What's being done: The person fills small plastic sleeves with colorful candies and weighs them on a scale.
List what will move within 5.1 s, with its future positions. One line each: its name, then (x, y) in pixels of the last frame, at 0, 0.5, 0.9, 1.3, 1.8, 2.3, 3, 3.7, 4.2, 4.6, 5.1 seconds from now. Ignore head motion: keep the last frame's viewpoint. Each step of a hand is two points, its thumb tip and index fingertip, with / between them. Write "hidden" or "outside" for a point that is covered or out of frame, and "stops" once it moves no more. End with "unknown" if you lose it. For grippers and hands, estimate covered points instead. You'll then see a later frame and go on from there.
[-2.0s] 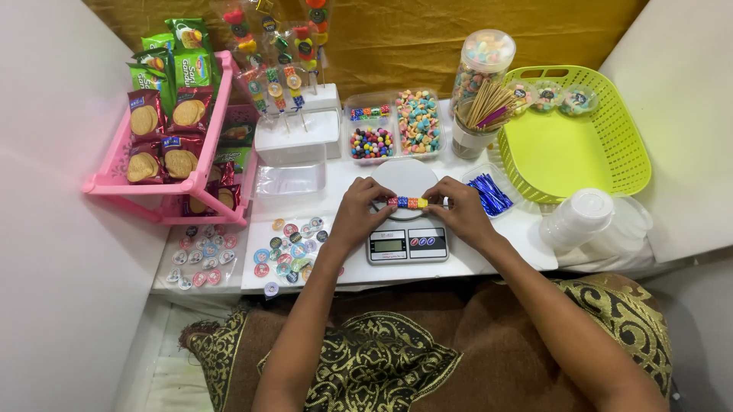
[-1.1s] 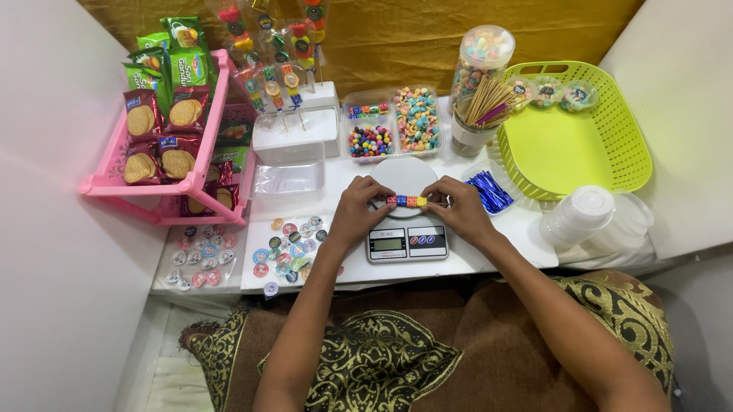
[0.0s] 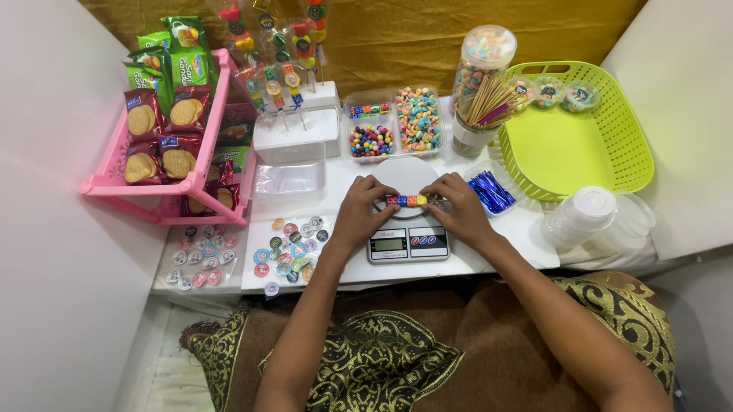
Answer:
clear plastic sleeve: hidden hidden hidden hidden hidden hidden (289, 192) (274, 180) (329, 185) (407, 209) (409, 210)
left hand: (399, 207)/(397, 195) (394, 203)/(390, 190) (327, 171)/(320, 160) (316, 185)/(310, 192) (314, 192)/(304, 199) (314, 191)/(308, 190) (302, 198)/(303, 196) (282, 174)/(285, 164) (334, 166)/(339, 161) (401, 205)/(404, 198) (402, 209)/(402, 205)

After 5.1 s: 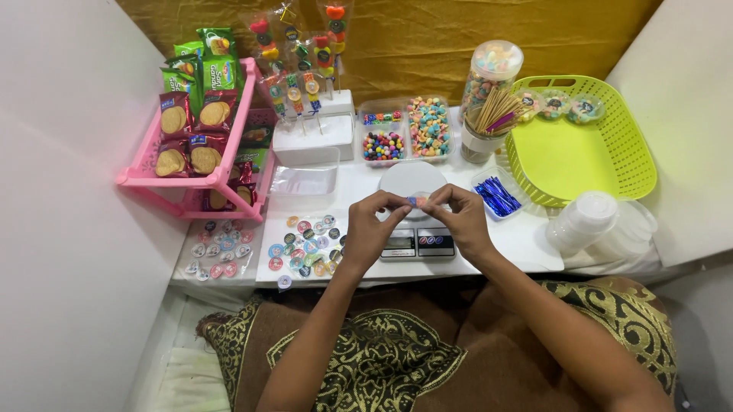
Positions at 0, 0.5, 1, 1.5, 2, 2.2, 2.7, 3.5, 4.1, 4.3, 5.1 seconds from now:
left hand: (410, 210)/(410, 206) (412, 211)/(406, 210) (411, 210)/(403, 209) (412, 213)/(401, 210) (417, 219)/(413, 189) (410, 228)/(410, 174) (401, 236)/(412, 205) (384, 199)/(388, 188) (392, 195)/(388, 176) (418, 225)/(410, 178) (413, 220)/(413, 194)
right hand: (419, 210)/(429, 211) (416, 211)/(429, 188) (422, 209)/(428, 213) (417, 213)/(425, 200) (416, 231)/(410, 211) (417, 229)/(410, 200) (418, 233)/(411, 232) (441, 205)/(429, 199) (436, 207)/(424, 200) (435, 209)/(422, 204) (428, 223)/(417, 203)

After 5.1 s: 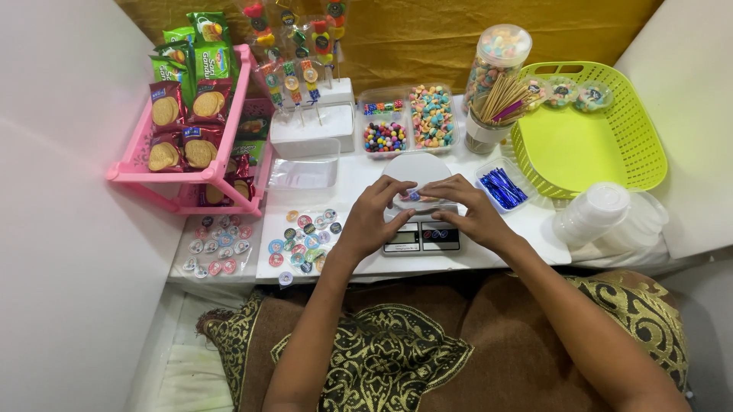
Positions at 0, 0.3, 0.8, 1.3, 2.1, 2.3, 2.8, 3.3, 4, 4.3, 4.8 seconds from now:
clear plastic sleeve: (417, 199) (419, 199) (416, 188) (412, 188) (409, 198) (412, 197) (419, 198) (418, 205) (420, 205) (422, 208) (429, 215)
left hand: (416, 213)/(416, 186) (414, 219)/(420, 180) (385, 206)/(388, 173) (389, 214)/(381, 177) (403, 217)/(387, 181) (411, 221)/(399, 183) (429, 233)/(422, 178) (428, 209)/(428, 197) (438, 223)/(434, 193) (439, 234)/(434, 183) (437, 229)/(437, 204)
right hand: (431, 216)/(420, 195) (429, 219)/(420, 199) (449, 192)/(446, 173) (458, 199)/(455, 195) (455, 189)/(455, 183) (437, 194)/(437, 195) (438, 203)/(440, 205) (431, 206)/(436, 210) (433, 203)/(438, 201) (438, 200)/(439, 201) (440, 204)/(440, 208)

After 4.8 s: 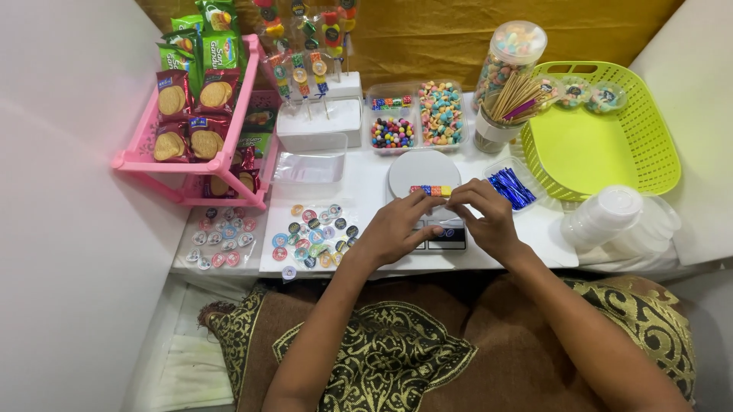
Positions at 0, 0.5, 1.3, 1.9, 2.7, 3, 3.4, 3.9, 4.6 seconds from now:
left hand: (444, 228)/(445, 203) (405, 216)/(424, 191) (411, 223)/(431, 180) (438, 237)/(451, 198) (407, 230)/(427, 197) (402, 226)/(416, 195) (400, 207)/(404, 180) (397, 193)/(399, 189) (434, 237)/(440, 196)
right hand: (448, 203)/(448, 207) (459, 192)/(464, 183) (453, 203)/(454, 190) (435, 216)/(440, 210) (444, 218)/(448, 212) (447, 213)/(451, 209) (452, 209)/(454, 205) (449, 211)/(452, 208) (443, 222)/(445, 217)

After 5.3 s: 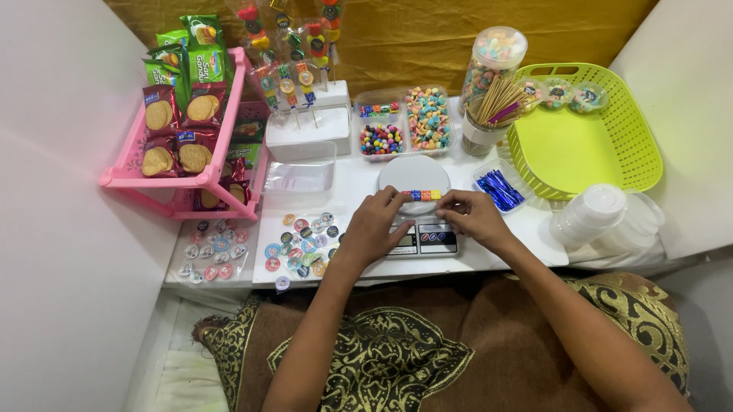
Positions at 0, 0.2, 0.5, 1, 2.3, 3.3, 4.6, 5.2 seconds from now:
clear plastic sleeve: (420, 212) (417, 202) (410, 200) (399, 200) (416, 205) (419, 206) (415, 199) (416, 199)
left hand: (409, 222)/(411, 199) (396, 214)/(396, 192) (387, 211)/(383, 189) (381, 213)/(376, 188) (406, 218)/(406, 190) (413, 220)/(413, 188) (385, 210)/(384, 190) (387, 213)/(386, 190)
right hand: (442, 216)/(439, 211) (451, 201)/(449, 196) (461, 199)/(454, 193) (466, 195)/(464, 195) (451, 200)/(448, 200) (446, 199)/(446, 199) (457, 200)/(453, 196) (468, 198)/(464, 195)

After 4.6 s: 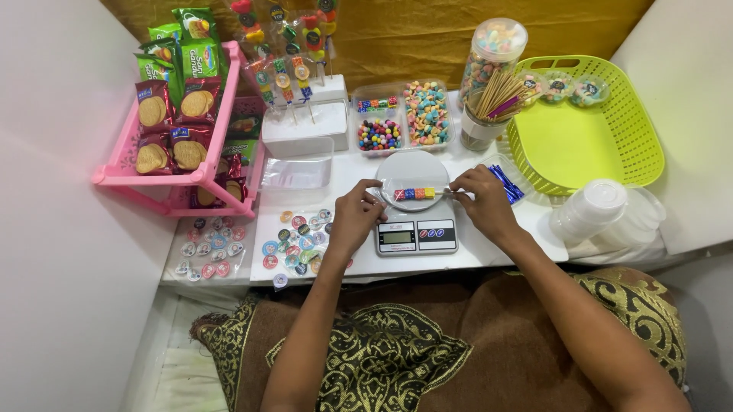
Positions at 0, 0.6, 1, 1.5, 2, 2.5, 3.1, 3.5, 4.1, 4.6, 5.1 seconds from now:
skewer of colorful cube candies: (415, 193) (410, 194) (402, 195) (400, 197) (402, 194) (403, 194) (405, 193) (403, 192) (402, 194) (401, 194) hidden
left hand: (382, 207)/(381, 186) (384, 209)/(383, 185) (386, 209)/(384, 186) (387, 210)/(385, 185) (385, 203)/(381, 179) (377, 202)/(378, 180) (378, 203)/(381, 181) (379, 203)/(383, 182) (382, 204)/(384, 183) (389, 199)/(387, 177) (415, 212)/(423, 193)
right hand: (455, 196)/(450, 192) (465, 194)/(461, 191) (456, 192)/(452, 191) (457, 191)/(452, 190) (458, 191)/(454, 190) (459, 190)/(455, 188) (461, 190)/(455, 188) (459, 190)/(453, 189) (457, 190)/(451, 188) (458, 183)/(455, 178) (432, 206)/(428, 198)

